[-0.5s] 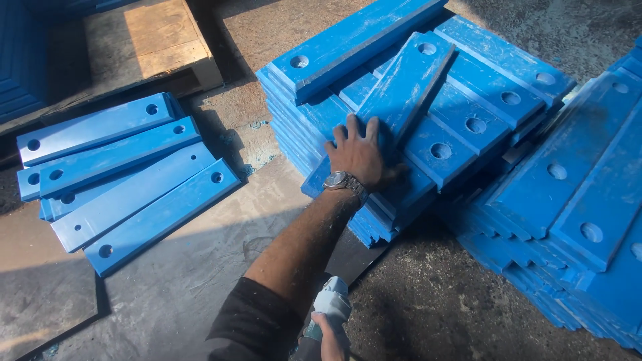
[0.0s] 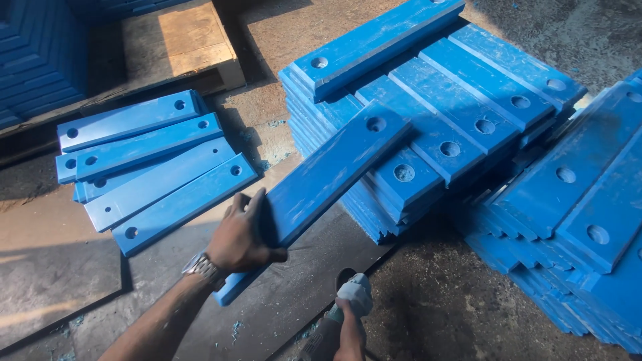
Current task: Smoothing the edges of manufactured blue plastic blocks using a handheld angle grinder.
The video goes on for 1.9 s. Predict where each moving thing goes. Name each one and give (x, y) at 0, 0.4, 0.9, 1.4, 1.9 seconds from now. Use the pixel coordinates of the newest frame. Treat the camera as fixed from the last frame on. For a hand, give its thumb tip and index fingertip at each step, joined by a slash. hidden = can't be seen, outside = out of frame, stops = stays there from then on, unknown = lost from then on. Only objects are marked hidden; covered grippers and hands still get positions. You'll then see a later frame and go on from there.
blue plastic block: (309, 196) (236, 296) (247, 315) (251, 326) (254, 324)
left hand: (284, 260)/(260, 189) (221, 350)/(201, 294) outside/(213, 307) (224, 354)/(225, 326) (229, 349)/(232, 332)
right hand: (339, 300)/(337, 313) (345, 294)/(341, 301) (339, 294)/(336, 299) (330, 302)/(338, 300) (326, 306)/(344, 294)

